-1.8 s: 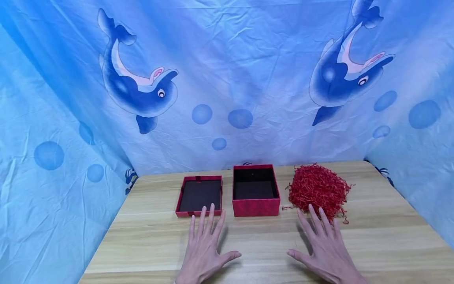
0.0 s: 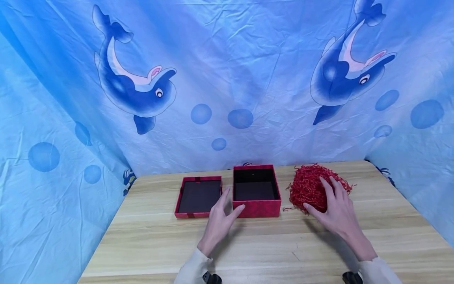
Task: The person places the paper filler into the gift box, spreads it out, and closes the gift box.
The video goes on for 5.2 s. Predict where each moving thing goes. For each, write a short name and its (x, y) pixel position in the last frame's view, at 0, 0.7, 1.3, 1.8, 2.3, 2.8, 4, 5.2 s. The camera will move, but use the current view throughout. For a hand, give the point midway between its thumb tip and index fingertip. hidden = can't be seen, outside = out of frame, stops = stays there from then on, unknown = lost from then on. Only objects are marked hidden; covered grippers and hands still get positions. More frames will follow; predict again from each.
red shredded paper filler: (317, 188) (315, 189) (313, 189) (313, 188) (313, 182) (305, 172) (261, 173) (255, 182)
right hand: (312, 191) (311, 182) (315, 191) (320, 189) (324, 183) (313, 176) (267, 170) (260, 176)

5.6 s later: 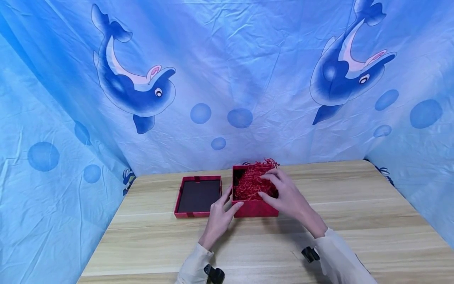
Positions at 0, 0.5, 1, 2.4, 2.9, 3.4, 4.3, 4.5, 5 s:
red shredded paper filler: (255, 181) (257, 179) (257, 179) (254, 181) (252, 182) (252, 181) (249, 182) stops
right hand: (256, 187) (252, 191) (252, 193) (254, 183) (246, 185) (243, 188) (245, 181) (246, 182) (244, 178)

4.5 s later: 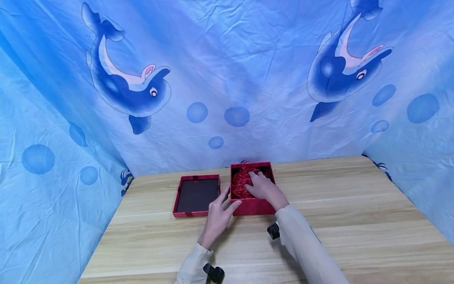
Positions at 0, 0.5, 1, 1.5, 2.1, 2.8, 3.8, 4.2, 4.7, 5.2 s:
left hand: (232, 193) (232, 193) (231, 193) (231, 194) (232, 193) (232, 194) (231, 193) (229, 194) (206, 200) (188, 204)
right hand: (244, 180) (242, 177) (239, 183) (239, 182) (238, 189) (238, 182) (240, 182) (246, 192) (239, 213) (225, 222)

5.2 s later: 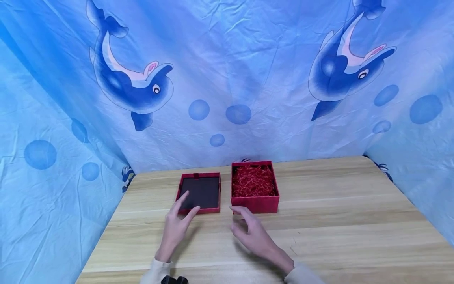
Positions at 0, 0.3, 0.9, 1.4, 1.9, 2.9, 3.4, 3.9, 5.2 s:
red gift box lid with ribbon bow: (199, 193) (199, 193) (199, 193) (199, 193) (198, 193) (197, 191) (196, 187) (198, 183) (233, 176)
left hand: (188, 201) (181, 202) (172, 204) (174, 206) (175, 206) (172, 205) (171, 202) (172, 200) (209, 190)
right hand: (225, 219) (218, 219) (212, 209) (211, 204) (210, 203) (210, 201) (210, 199) (213, 195) (249, 189)

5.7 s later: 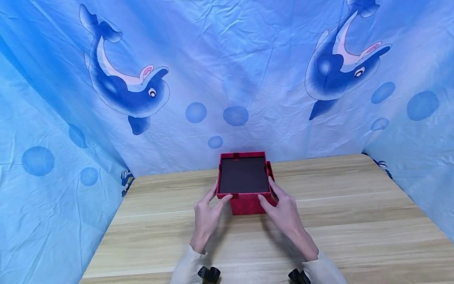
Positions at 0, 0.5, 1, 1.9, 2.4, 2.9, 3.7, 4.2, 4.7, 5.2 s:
red gift box lid with ribbon bow: (243, 175) (249, 174) (251, 173) (252, 154) (249, 151) (251, 152) (251, 166) (254, 170) (253, 172) (253, 175)
left hand: (220, 189) (227, 187) (228, 185) (229, 173) (227, 167) (223, 163) (221, 169) (228, 177) (230, 182) (230, 185)
right hand: (261, 188) (267, 185) (268, 183) (269, 160) (266, 161) (271, 160) (273, 167) (272, 175) (271, 179) (270, 183)

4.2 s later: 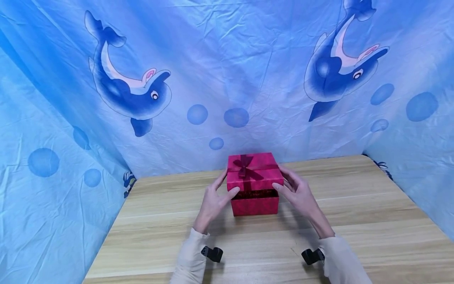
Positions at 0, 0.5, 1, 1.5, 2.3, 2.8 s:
red gift box lid with ribbon bow: (254, 170) (254, 173) (253, 176) (254, 178) (254, 182) (254, 182)
left hand: (229, 178) (230, 182) (230, 186) (231, 188) (231, 191) (232, 193)
right hand: (273, 176) (271, 180) (270, 184) (270, 186) (270, 190) (270, 192)

